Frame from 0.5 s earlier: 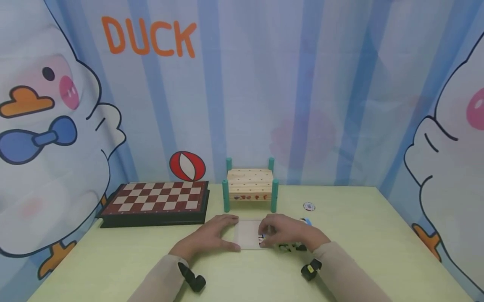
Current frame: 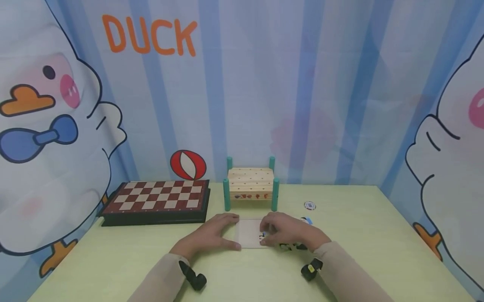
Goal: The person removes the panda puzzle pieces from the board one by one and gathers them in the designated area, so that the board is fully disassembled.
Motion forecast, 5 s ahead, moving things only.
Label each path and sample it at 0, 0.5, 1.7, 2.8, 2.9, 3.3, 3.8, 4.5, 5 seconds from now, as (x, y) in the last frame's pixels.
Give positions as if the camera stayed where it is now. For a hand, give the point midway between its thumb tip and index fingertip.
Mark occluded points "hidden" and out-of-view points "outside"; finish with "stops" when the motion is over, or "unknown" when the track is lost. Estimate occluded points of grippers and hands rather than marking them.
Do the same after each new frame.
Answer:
green and white panda puzzle piece: (263, 237) (263, 238) (265, 238) (264, 237) (264, 237) (264, 238) (275, 239) (310, 238) (318, 243)
right hand: (259, 230) (260, 232) (260, 229) (258, 231) (258, 231) (258, 230) (269, 231) (300, 232) (307, 232)

